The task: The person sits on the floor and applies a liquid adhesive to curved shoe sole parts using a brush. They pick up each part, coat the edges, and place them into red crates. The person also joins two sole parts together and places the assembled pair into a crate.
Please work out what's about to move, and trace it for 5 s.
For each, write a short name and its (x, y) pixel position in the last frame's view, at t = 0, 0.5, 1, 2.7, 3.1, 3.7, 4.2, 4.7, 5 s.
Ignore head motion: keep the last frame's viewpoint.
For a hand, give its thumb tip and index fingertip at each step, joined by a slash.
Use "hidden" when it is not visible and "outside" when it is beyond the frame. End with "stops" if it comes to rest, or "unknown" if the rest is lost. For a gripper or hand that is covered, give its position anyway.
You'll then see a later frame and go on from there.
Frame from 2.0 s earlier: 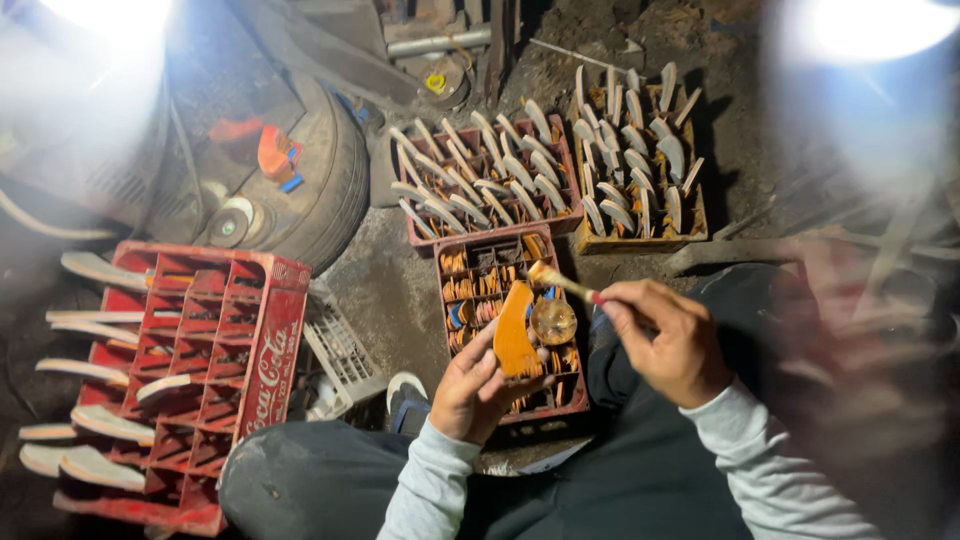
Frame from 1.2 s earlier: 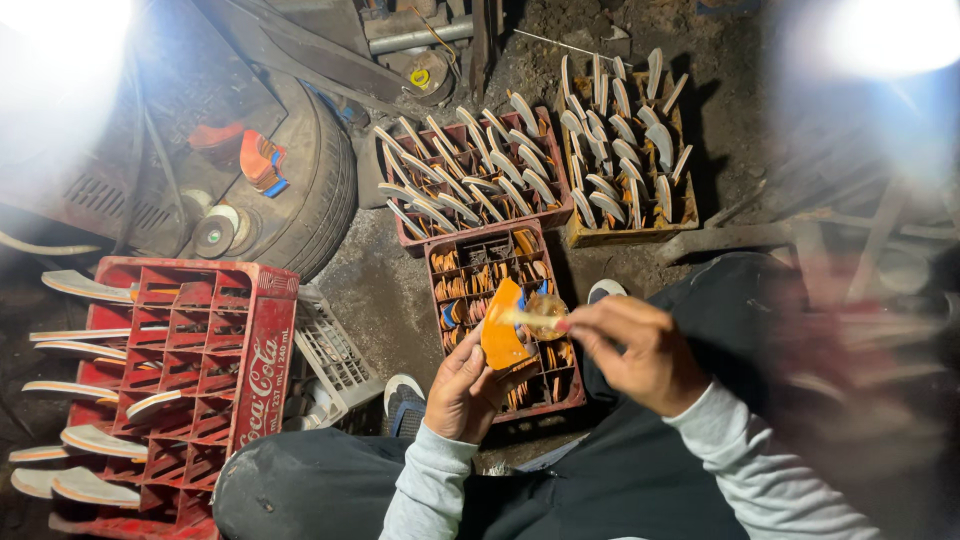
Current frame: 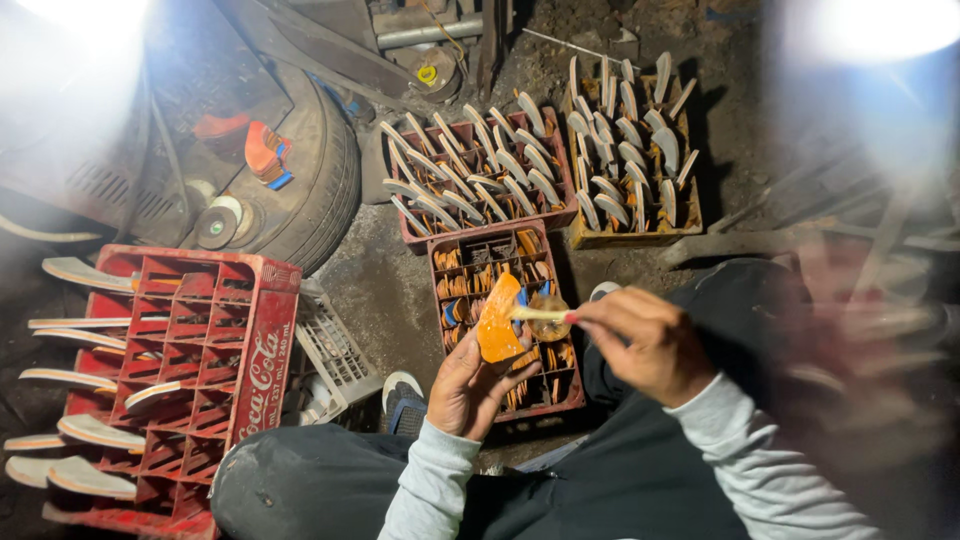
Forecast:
orange curved sole piece: (498, 320) (508, 332) (435, 338) (155, 447) (140, 472) (226, 496) (236, 502) (273, 449) (283, 439)
glue toothbrush with pink grip: (561, 316) (556, 292) (584, 245) hidden hidden (272, 429) (274, 432) (312, 380) (320, 370)
left hand: (470, 342)/(500, 314) (480, 348)/(507, 318) (403, 374)/(439, 327) (182, 445)/(160, 445) (147, 495)/(141, 459) (232, 535)/(217, 486) (216, 538)/(219, 499) (218, 459)/(213, 444) (161, 471)/(133, 459)
right hand: (593, 317)/(586, 304) (583, 296)/(576, 287) (611, 253)/(607, 250) unknown

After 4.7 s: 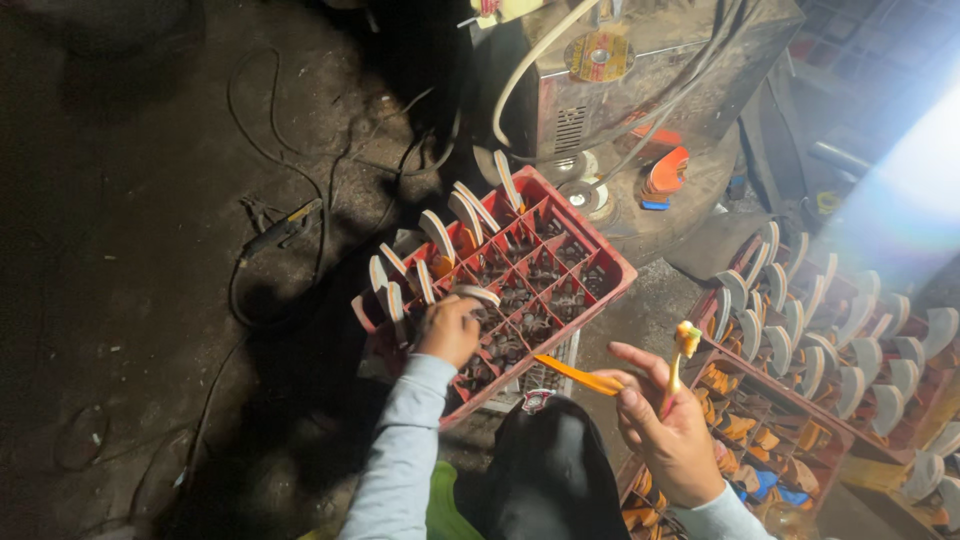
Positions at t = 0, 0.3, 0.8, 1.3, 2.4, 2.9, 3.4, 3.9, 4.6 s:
orange curved sole piece: (578, 375) (583, 374) (567, 397) (548, 381) (529, 447) (516, 415) (446, 269) hidden hidden
glue toothbrush with pink grip: (675, 372) (679, 370) (607, 372) (629, 359) (585, 375) (571, 371) (691, 410) (721, 423) (756, 519)
left hand: (467, 313)/(476, 302) (438, 282)/(438, 256) (506, 393)/(505, 338) (493, 391)/(481, 349) (552, 462)/(564, 403) (516, 430)/(514, 383) (450, 273)/(436, 252) (449, 278)/(437, 249) (736, 461)/(744, 435)
right hand: (624, 389)/(617, 346) (632, 386)/(623, 347) (587, 407)/(588, 351) (599, 379)/(589, 341) (582, 385)/(551, 420) (572, 378)/(528, 397) (662, 428)/(629, 411) (685, 441)/(658, 418) outside/(774, 535)

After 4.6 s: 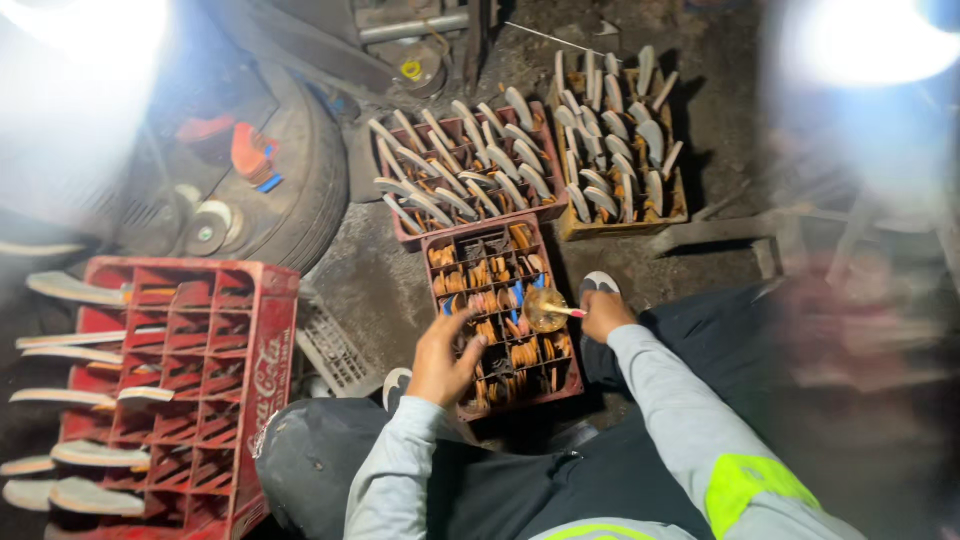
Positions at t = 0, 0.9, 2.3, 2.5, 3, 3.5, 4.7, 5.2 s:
glue toothbrush with pink grip: (566, 310) (545, 316) (526, 313) (582, 336) (913, 454) outside hidden hidden
small round glue cup: (545, 309) (545, 309) (526, 276) (575, 282) (856, 364) outside hidden hidden
left hand: (477, 335)/(467, 309) (481, 359)/(471, 336) (499, 261)/(521, 265) (539, 262)/(567, 262) (792, 320)/(803, 307) (718, 343)/(711, 317) (343, 377)/(300, 362) (402, 425)/(302, 431)
right hand: (584, 311)/(581, 306) (558, 303)/(557, 306) (592, 266)/(577, 260) (645, 347)/(664, 268) (854, 442)/outside outside (763, 323)/(774, 324) (772, 295)/(774, 287)

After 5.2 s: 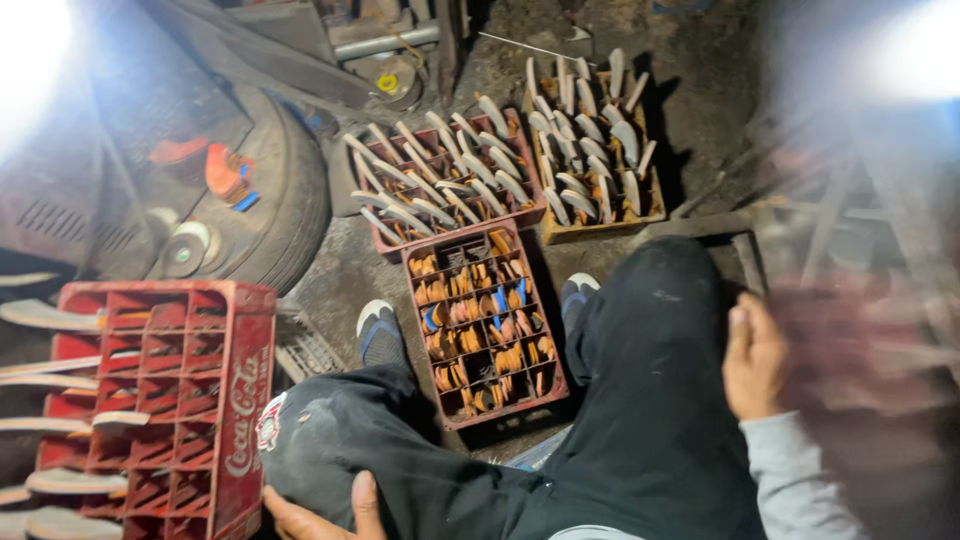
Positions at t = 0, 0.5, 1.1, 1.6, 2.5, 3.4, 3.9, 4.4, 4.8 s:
grey layered curved sole part: (557, 207) (557, 207) (557, 207) (557, 207) (557, 207) (557, 207) (556, 187) (508, 182) (503, 198)
left hand: (369, 473)/(261, 489) (429, 510)/(348, 474) (378, 434)/(338, 399) (388, 452)/(345, 418) (519, 352)/(510, 344) (507, 358)/(501, 354) (511, 314)/(518, 285) (519, 216)/(497, 182) (514, 227)/(502, 207)
right hand: (734, 317)/(736, 306) (698, 406)/(709, 397) (633, 316)/(647, 319) (639, 313)/(656, 319) (588, 254)/(594, 241) (550, 209)/(554, 208) (552, 185)/(563, 171) (510, 160)/(510, 177) (554, 208)/(564, 203)

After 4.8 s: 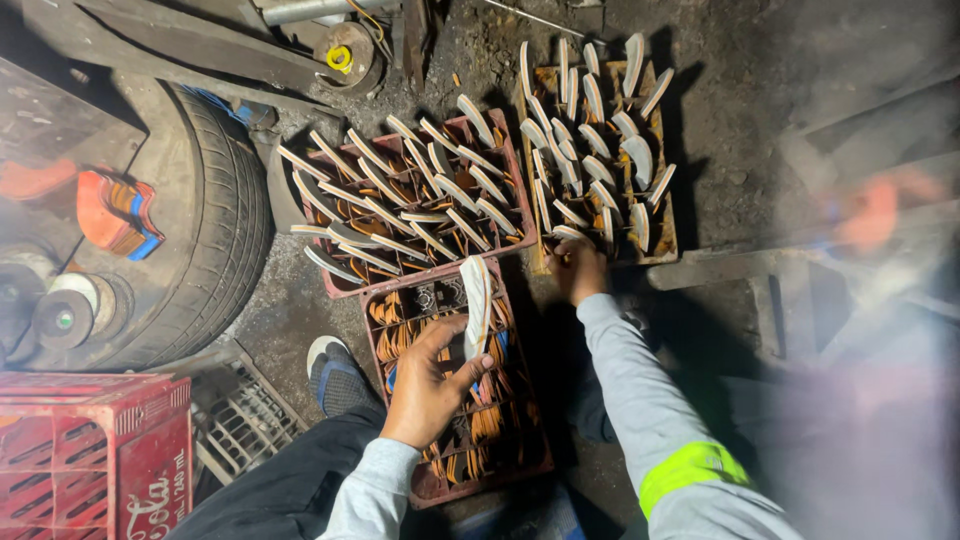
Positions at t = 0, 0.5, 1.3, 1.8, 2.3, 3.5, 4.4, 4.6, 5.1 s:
grey layered curved sole part: (477, 307) (486, 320) (489, 319) (484, 309) (494, 326) (494, 442) (416, 400) (430, 404) (432, 386)
orange curved sole piece: hidden hidden (556, 259) (562, 247) (547, 357) (555, 510) (593, 500) (515, 525) outside
left hand: (489, 361)/(474, 325) (487, 369)/(472, 330) (479, 379)/(459, 337) (470, 380)/(452, 336) (479, 417)/(496, 382) outside/(430, 509) outside/(368, 458) outside/(387, 471) outside/(407, 469)
right hand: (546, 254)/(558, 248) (547, 251)/(551, 249) (566, 264)/(572, 261) (580, 238)/(587, 238) (595, 325)/(593, 326) outside/(536, 504) (622, 484)/(561, 446) outside/(524, 498) outside

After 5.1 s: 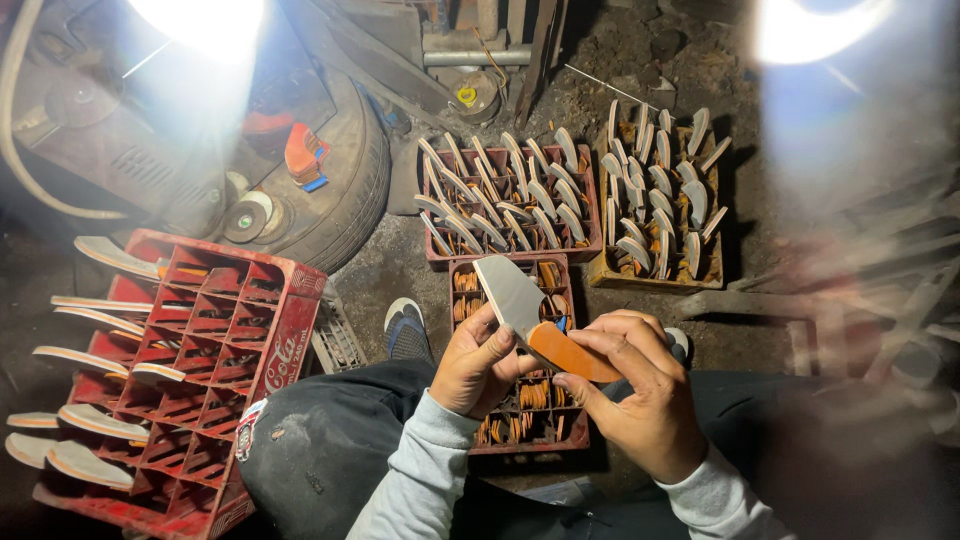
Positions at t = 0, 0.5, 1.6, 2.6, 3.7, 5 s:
grey layered curved sole part: (518, 306) (518, 303) (510, 306) (443, 308) (471, 313) (462, 309)
orange curved sole piece: (570, 354) (567, 358) (557, 364) (510, 390) (546, 380) (535, 382)
left hand: (507, 327)/(527, 298) (511, 332)/(530, 296) (519, 364)/(527, 309) (434, 370)/(465, 295) (487, 374)/(488, 300) (473, 372)/(484, 299)
right hand: (561, 377)/(575, 334) (555, 384)/(570, 339) (548, 393)/(565, 346) (576, 453)/(587, 355) (595, 428)/(604, 328) (574, 439)/(576, 347)

